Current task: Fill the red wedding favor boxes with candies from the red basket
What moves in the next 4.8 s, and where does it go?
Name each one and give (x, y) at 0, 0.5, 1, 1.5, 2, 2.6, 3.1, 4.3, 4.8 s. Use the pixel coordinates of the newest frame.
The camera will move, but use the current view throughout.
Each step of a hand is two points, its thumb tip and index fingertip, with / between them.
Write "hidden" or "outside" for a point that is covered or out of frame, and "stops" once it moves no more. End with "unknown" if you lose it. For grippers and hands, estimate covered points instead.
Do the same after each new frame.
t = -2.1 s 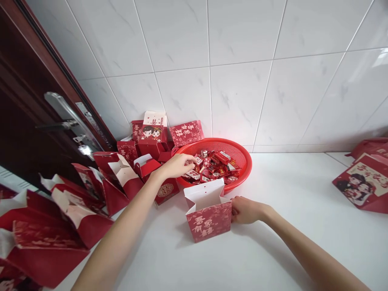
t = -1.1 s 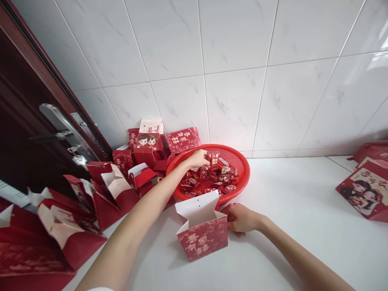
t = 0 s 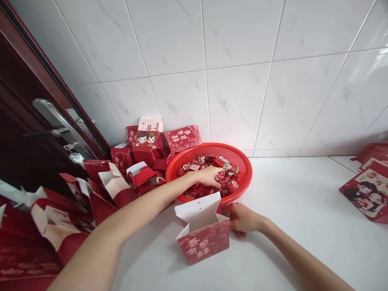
left hand: (219, 188)/(224, 177) (213, 156)/(207, 149) (209, 155)/(210, 153) (217, 196)/(227, 184) (218, 192)/(223, 188) (211, 160)/(215, 154) (211, 155)/(212, 149) (205, 158)/(211, 151) (202, 157)/(208, 149)

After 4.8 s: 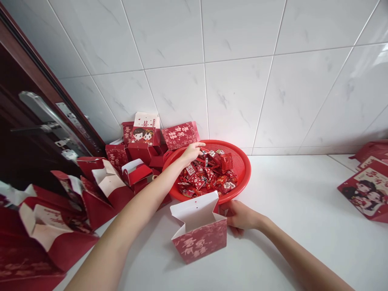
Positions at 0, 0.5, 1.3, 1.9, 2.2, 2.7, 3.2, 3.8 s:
bunch of red wrapped candies: hidden hidden hidden (205, 154) (213, 151) (226, 147) stops
left hand: (201, 154)/(206, 146) (198, 160)/(204, 160) (206, 162)/(202, 165) (204, 154)/(198, 156) (211, 150)/(205, 155) (213, 166)/(216, 166) (212, 155)/(214, 160) (212, 156)/(216, 155)
right hand: (229, 224)/(225, 220) (228, 225)/(225, 221) (229, 224)/(225, 220) (236, 226)/(234, 225) (219, 153)/(222, 152) (225, 150)/(226, 150) (228, 149)/(228, 148) (224, 152)/(224, 150)

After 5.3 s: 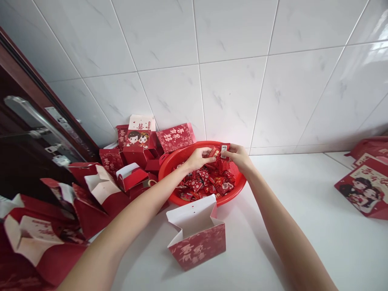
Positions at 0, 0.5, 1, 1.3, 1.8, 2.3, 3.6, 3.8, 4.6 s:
left hand: (220, 160)/(218, 154) (221, 160)/(218, 153) (219, 160)/(218, 153) (219, 159)/(217, 152) (218, 160)/(216, 153) (213, 166)/(208, 171) (218, 157)/(213, 157) (219, 150)/(217, 149) (219, 146)/(215, 151)

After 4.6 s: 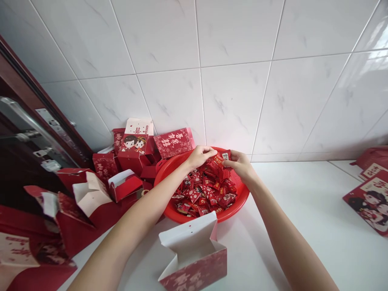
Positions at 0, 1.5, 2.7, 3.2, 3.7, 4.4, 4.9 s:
left hand: (220, 153)/(216, 158) (222, 151)/(218, 149) (212, 183)/(213, 180) (213, 158)/(215, 159) (214, 151)/(216, 149) (218, 153)/(220, 151) (199, 175)/(202, 173)
right hand: (221, 163)/(219, 157) (220, 158)/(221, 153) (221, 153)/(225, 154) (223, 152)/(224, 151) (219, 156)/(220, 153) stops

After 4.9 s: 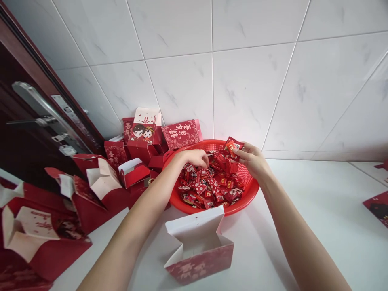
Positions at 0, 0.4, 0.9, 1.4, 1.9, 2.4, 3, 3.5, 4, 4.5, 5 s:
red candy packet with black and white label: hidden hidden (216, 166) (216, 162) (212, 161) (212, 161) (205, 147) (213, 156) (212, 169) (209, 177) (209, 177)
left hand: (205, 168)/(209, 166) (202, 180)/(204, 174) (217, 158)/(209, 153) (217, 153)/(218, 148) (213, 154)/(218, 144) (211, 149)/(215, 141) (202, 138)/(206, 136) (211, 146)/(213, 136) (211, 159)/(216, 147) (212, 160)/(219, 149) (218, 148)/(216, 143)

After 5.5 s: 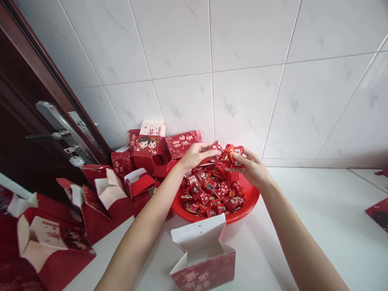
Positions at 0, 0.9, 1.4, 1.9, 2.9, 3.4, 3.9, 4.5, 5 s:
red floral favor box with white interior: (202, 255) (202, 255) (208, 258) (226, 260) (221, 258) (215, 257) (217, 261) (217, 257) (222, 266)
bunch of red wrapped candies: (232, 156) (221, 169) (219, 213) outside (222, 260) (218, 261) (215, 263) (207, 262) (204, 284)
left hand: (221, 153)/(221, 150) (195, 177)/(192, 155) (197, 250)/(205, 239) outside/(230, 255) (203, 273)/(230, 238) (203, 275)/(225, 232) (202, 277)/(226, 235) (203, 274)/(224, 237) (201, 283)/(218, 259)
right hand: (233, 153)/(229, 150) (223, 171)/(221, 169) (231, 214)/(226, 209) outside (235, 259)/(231, 271) unknown

